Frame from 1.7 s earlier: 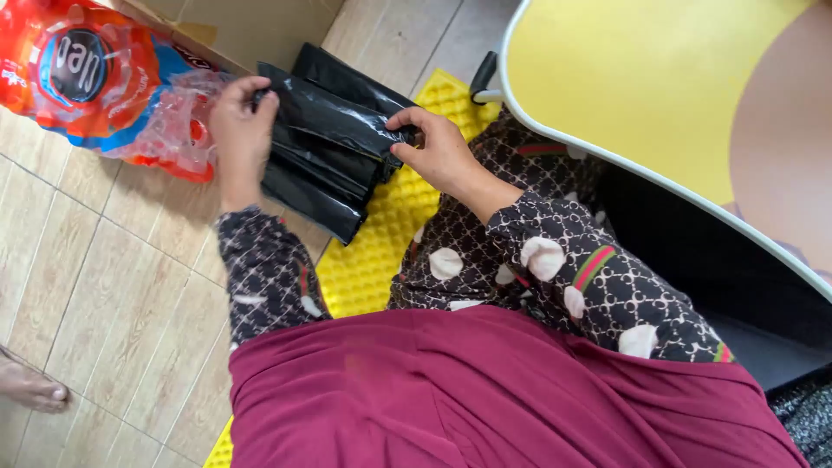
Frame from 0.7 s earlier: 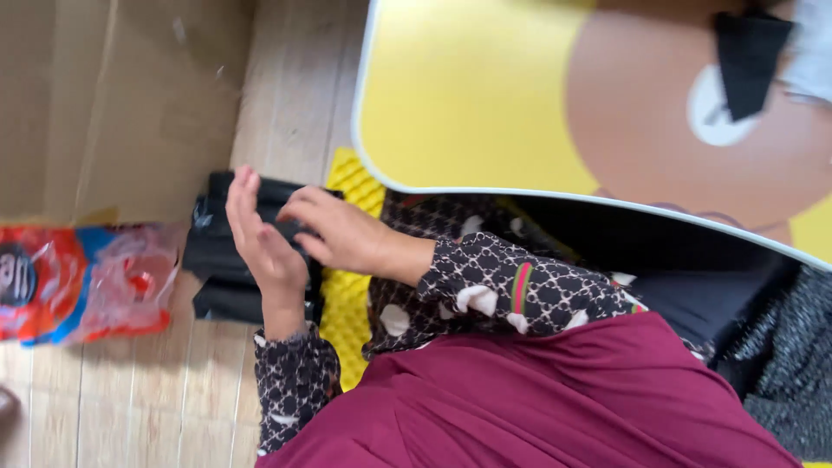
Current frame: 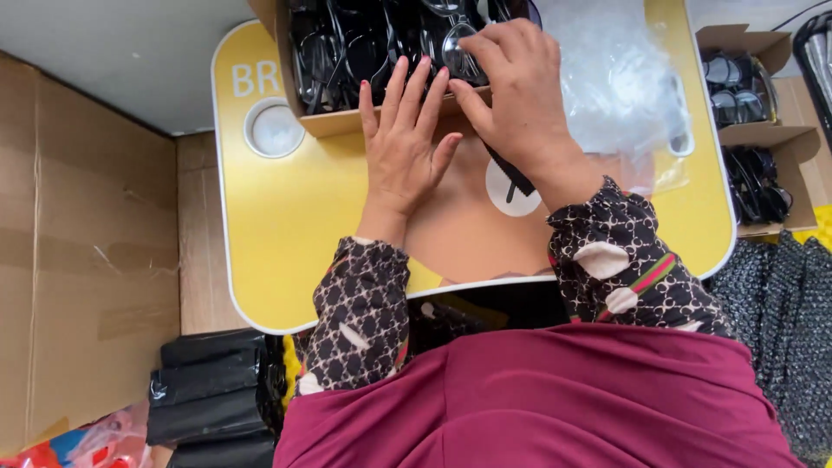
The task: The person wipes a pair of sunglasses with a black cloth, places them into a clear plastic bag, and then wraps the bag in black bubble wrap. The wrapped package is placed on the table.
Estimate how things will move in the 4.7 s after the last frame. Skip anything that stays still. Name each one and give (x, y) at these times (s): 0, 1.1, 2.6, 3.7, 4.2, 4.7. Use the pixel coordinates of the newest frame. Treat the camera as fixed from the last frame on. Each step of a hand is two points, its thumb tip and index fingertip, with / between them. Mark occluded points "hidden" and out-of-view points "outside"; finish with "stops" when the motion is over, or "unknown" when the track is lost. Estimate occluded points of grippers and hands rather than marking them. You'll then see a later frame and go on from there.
gray-framed glasses: hidden (479, 48) (421, 147) (413, 147) stops
black cleaning cloth: (515, 175) (515, 175) (462, 96) (430, 92) (435, 90) (428, 95)
left hand: (463, 134)/(447, 70) (419, 127)/(428, 107) (418, 134)/(429, 107) (419, 131)/(435, 119) (414, 128)/(413, 92) (412, 130)/(408, 96)
right hand: (452, 82)/(462, 50) (475, 68)/(464, 54) (479, 96)/(469, 90) (442, 172)/(425, 88) (444, 157)/(436, 75) (438, 166)/(429, 82)

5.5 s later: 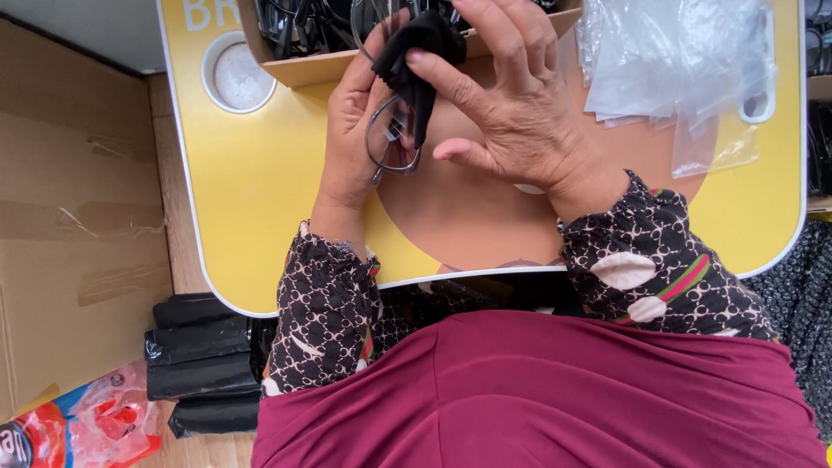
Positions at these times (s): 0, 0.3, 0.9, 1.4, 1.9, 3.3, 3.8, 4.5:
gray-framed glasses: (393, 88) (415, 133) (416, 121) (355, 68) (370, 66) (410, 111) (447, 94) (448, 73)
black cleaning cloth: (419, 62) (428, 63) (431, 59) (372, 133) (387, 112) (419, 75) (461, 57) (508, 46)
left hand: (395, 67)/(402, 15) (425, 100)/(433, 113) (428, 87)/(446, 80) (354, 56)/(342, 7) (382, 83)/(361, 18) (419, 89)/(397, 26) (432, 91)/(425, 43) (447, 106)/(424, 32)
right hand: (441, 157)/(414, 57) (437, 158)/(416, 50) (437, 148)/(432, 27) (409, 225)/(365, 138) (407, 202)/(379, 109) (449, 102)/(442, 26) (456, 91)/(462, 25) (498, 25)/(500, 23)

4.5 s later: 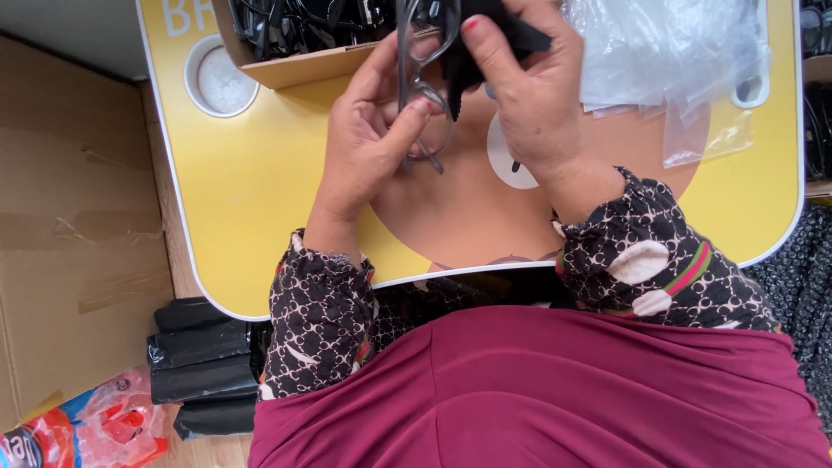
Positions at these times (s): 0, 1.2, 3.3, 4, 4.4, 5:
gray-framed glasses: (426, 72) (397, 90) (394, 93) (349, 87) (356, 90) (365, 93)
black cleaning cloth: (484, 42) (421, 62) hidden (384, 77) (390, 86) (385, 80)
left hand: (426, 105)/(400, 30) (407, 105)/(386, 34) (369, 83)/(377, 35) (299, 64)/(339, 26) (304, 63)/(359, 38) (296, 73)/(368, 38)
right hand: (471, 21)/(474, 19) (419, 156)/(400, 47) unknown

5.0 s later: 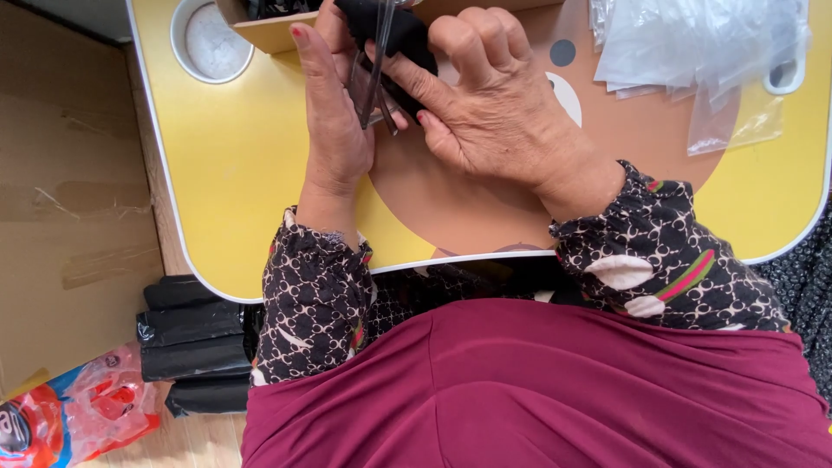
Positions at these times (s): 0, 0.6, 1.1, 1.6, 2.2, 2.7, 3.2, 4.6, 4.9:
gray-framed glasses: (374, 58) (354, 57) (361, 58) (364, 57) (361, 59) (358, 56) (380, 56) (439, 44) (431, 52)
black cleaning cloth: (397, 45) (370, 67) (389, 94) (378, 64) (384, 95) (377, 97) (382, 106) (473, 36) (482, 33)
left hand: (299, 31)/outside (273, 31)/outside (262, 33)/outside (272, 37)/outside (274, 38)/outside (271, 37)/outside (301, 36)/outside (444, 84)/outside (426, 59)/outside
right hand: (418, 107)/(380, 51) (425, 116)/(376, 63) (435, 121)/(380, 101) (442, 103)/(382, 51) (426, 102)/(372, 88) (436, 93)/(383, 82) (405, 101)/(401, 110) (489, 10)/(474, 8) (497, 15)/(479, 7)

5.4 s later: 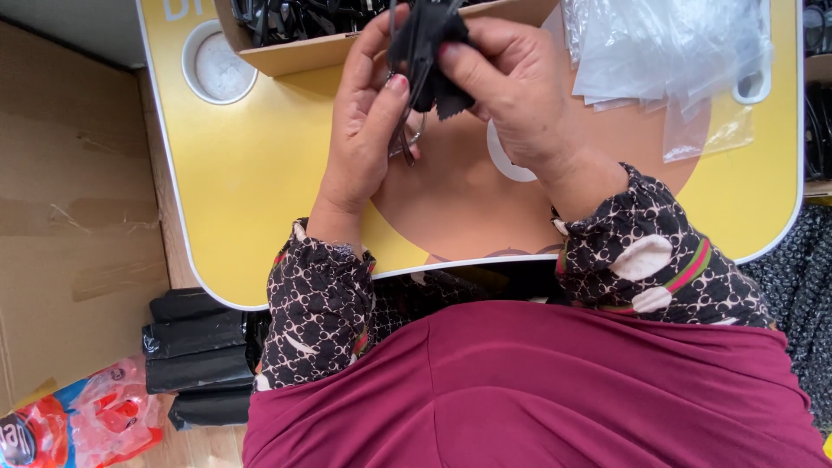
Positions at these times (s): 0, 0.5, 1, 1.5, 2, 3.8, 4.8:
gray-framed glasses: (407, 85) (436, 90) (425, 86) (393, 76) (402, 91) (493, 124) (480, 141)
black cleaning cloth: (432, 58) (445, 53) (426, 78) (453, 35) (406, 80) (472, 122) (472, 122)
left hand: (402, 76)/(392, 14) (425, 90)/(423, 23) (379, 87)/(410, 19) (334, 62)/(387, 8) (346, 67)/(414, 21) (474, 138)/(481, 112) (402, 168)/(416, 81)
right hand: (442, 47)/(426, 47) (440, 47)/(433, 49) (420, 79)/(426, 78) (478, 24)/(475, 14) (430, 67)/(416, 41) outside unknown

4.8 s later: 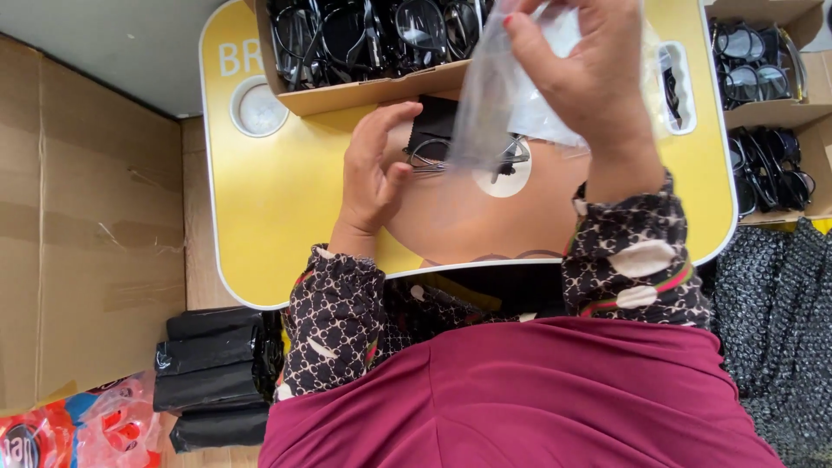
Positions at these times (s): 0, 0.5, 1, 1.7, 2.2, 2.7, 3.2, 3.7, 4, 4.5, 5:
gray-framed glasses: (465, 156) (465, 156) (456, 151) (444, 139) (490, 140) (490, 140) (490, 140) (490, 140) (490, 140) (490, 140) (464, 139)
clear plastic bag: hidden (398, 113) (348, 184) (339, 187) (352, 186) (355, 182) (359, 182) (349, 174) stops
left hand: (402, 167)/(415, 110) (342, 175)/(295, 137) (287, 202)/(263, 166) (397, 158)/(385, 122) (400, 158)/(384, 133) (393, 165)/(402, 156) (383, 162)/(389, 164) (430, 196)/(384, 126) (435, 192)/(391, 119) (405, 170)/(385, 119) (400, 175)/(386, 120)

